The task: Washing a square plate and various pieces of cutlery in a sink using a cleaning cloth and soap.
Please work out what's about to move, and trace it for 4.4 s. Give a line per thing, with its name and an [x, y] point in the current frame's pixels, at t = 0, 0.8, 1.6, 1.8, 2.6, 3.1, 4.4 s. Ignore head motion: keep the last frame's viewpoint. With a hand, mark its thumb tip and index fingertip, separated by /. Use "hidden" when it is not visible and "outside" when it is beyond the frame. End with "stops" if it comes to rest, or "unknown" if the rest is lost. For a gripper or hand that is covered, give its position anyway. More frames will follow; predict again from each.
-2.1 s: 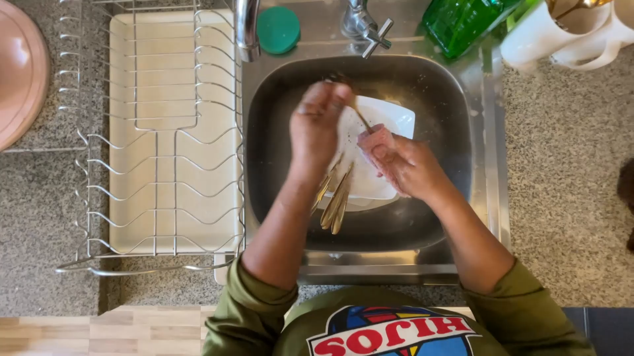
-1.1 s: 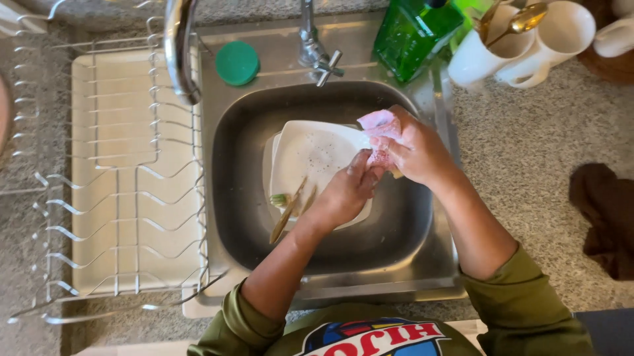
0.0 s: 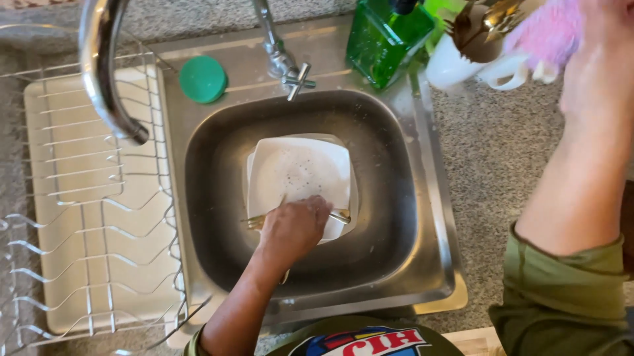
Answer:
pink cleaning cloth: hidden [343, 175] [314, 172] [320, 166] [296, 164] [300, 155] [344, 172]
small gold utensil: hidden [285, 222] [298, 197] [307, 192] [289, 187] [300, 182] [332, 189]
left hand: [326, 205]/[320, 208] [284, 229]/[296, 205] [293, 203]/[298, 201] [301, 206]/[307, 208] [296, 194]/[298, 191] [299, 193]/[302, 189] [334, 197]/[337, 196]

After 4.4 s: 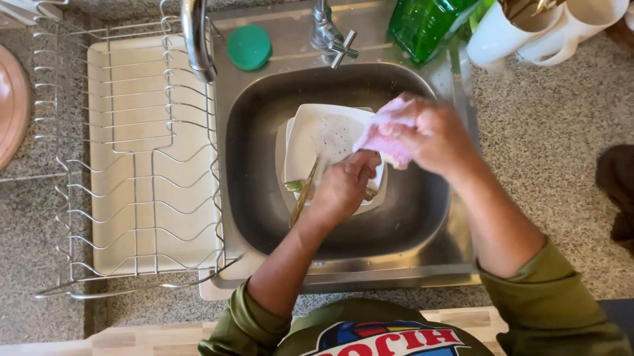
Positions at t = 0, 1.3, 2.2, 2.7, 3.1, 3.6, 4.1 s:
pink cleaning cloth: [388, 133] outside [341, 139] [354, 136] [339, 134] [344, 107] [341, 143]
small gold utensil: [372, 153] outside hidden hidden hidden hidden hidden
gold dinner fork: hidden hidden [307, 148] [349, 149] [336, 147] [340, 136] [353, 134]
left hand: [372, 164]/[374, 164] [327, 176]/[312, 168] [307, 164]/[304, 162] [337, 171]/[342, 172] [325, 171]/[331, 167] [327, 173]/[334, 164] [333, 163]/[338, 170]
right hand: [379, 131]/[388, 122] outside [351, 134]/[346, 118] [341, 133]/[346, 136] [325, 129]/[329, 134] [327, 113]/[328, 95] [353, 134]/[330, 109]

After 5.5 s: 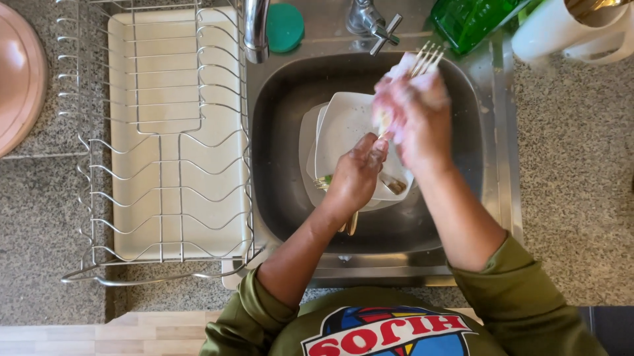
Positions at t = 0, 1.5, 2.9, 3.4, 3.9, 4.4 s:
pink cleaning cloth: [401, 91] [471, 121] outside [384, 116] [367, 135] [426, 124]
gold dinner fork: [402, 99] [447, 145] hidden hidden hidden hidden
gold spoon: [391, 183] hidden [388, 191] [356, 171] [345, 182] [358, 162]
left hand: [384, 144]/[383, 144] [441, 162]/[442, 149] [399, 182]/[376, 179] [373, 192]/[362, 195] [335, 191]/[330, 187] [337, 172]/[332, 169]
right hand: [395, 88]/[401, 72] [452, 118]/[458, 104] outside [389, 130]/[389, 107] [372, 136]/[376, 127] [437, 127]/[435, 124]

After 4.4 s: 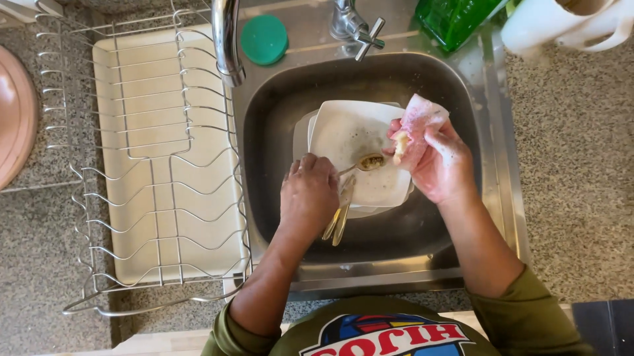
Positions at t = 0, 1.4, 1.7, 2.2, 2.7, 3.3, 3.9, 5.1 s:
pink cleaning cloth: [416, 127] [378, 116] [374, 117] [373, 124] [383, 119] [352, 127] [377, 128] outside
gold spoon: [352, 168] [360, 155] [354, 155] [356, 159] [361, 149] [364, 146] [380, 143] outside
left hand: [331, 180]/[326, 177] [355, 168]/[364, 169] [350, 167]/[362, 172] [350, 170]/[360, 169] [351, 165]/[357, 163] [367, 153]/[372, 156] [375, 150]/[368, 154] [353, 166]/[348, 155]
right hand: [427, 129]/[425, 126] [369, 134]/[373, 119] [351, 139]/[353, 131] [361, 130]/[364, 127] [373, 144]/[363, 135] [365, 112]/[372, 119] [380, 107]/[395, 119] outside

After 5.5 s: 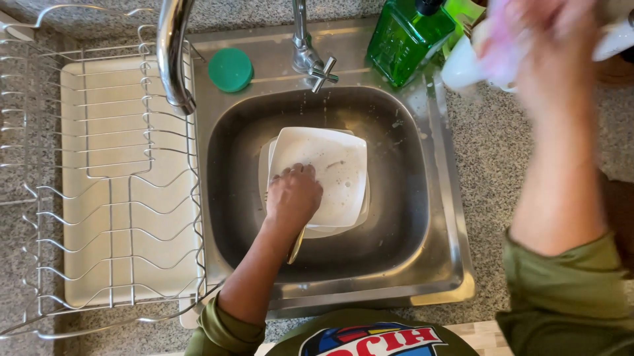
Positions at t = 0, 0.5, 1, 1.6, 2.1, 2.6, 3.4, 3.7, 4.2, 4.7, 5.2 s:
pink cleaning cloth: [500, 42] [336, 153] [328, 163] [335, 142] [331, 138] [338, 146] [374, 183] [359, 183] [414, 169] [378, 181] [364, 169]
gold spoon: hidden [308, 168] [313, 177] [321, 172] [319, 173] [327, 173] [375, 165] [350, 160] [472, 104] [510, 34] [508, 39]
left hand: [315, 184]/[308, 178] [300, 182]/[311, 181] [306, 192]/[308, 185] [314, 184]/[326, 183] [312, 186]/[324, 189] [320, 187]/[330, 185] [342, 187]/[341, 189] [348, 150]/[350, 153] [477, 70]/[456, 82] [515, 7]/[501, 16] [320, 173]/[306, 162]
right hand: [507, 9]/outside [355, 145]/[341, 145] [323, 168]/[328, 169] [329, 138]/[322, 153] [323, 144]/[319, 155] [330, 136]/[321, 156] [360, 180]/[359, 189] [355, 184]/[353, 184] [407, 167]/[404, 178] [378, 182]/[374, 176] [358, 176]/[359, 163]

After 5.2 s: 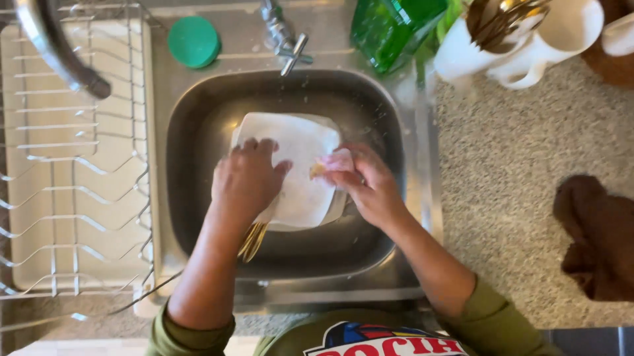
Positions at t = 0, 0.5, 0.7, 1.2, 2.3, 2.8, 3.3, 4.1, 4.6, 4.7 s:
pink cleaning cloth: [335, 164] [295, 158] [324, 140] [305, 147] [326, 140] [318, 156] [331, 164] [349, 170] [325, 202] [319, 201]
pair of gold forks: [256, 232] [284, 164] [277, 161] [284, 167] [298, 153] [297, 142] [288, 109] [325, 31] outside outside
left hand: [290, 164]/[276, 150] [283, 165]/[273, 167] [273, 172]/[268, 169] [288, 178]/[289, 172] [295, 171]/[300, 166] [287, 155]/[290, 146] [291, 121]/[291, 123] [333, 24]/[320, 48] outside outside
right hand: [328, 171]/[331, 157] [299, 160]/[301, 161] [322, 140]/[321, 130] [294, 148]/[297, 148] [305, 145]/[305, 139] [305, 159]/[297, 166] [307, 181]/[305, 177] [320, 179]/[315, 173] [308, 221]/[305, 201] [305, 222]/[304, 203]

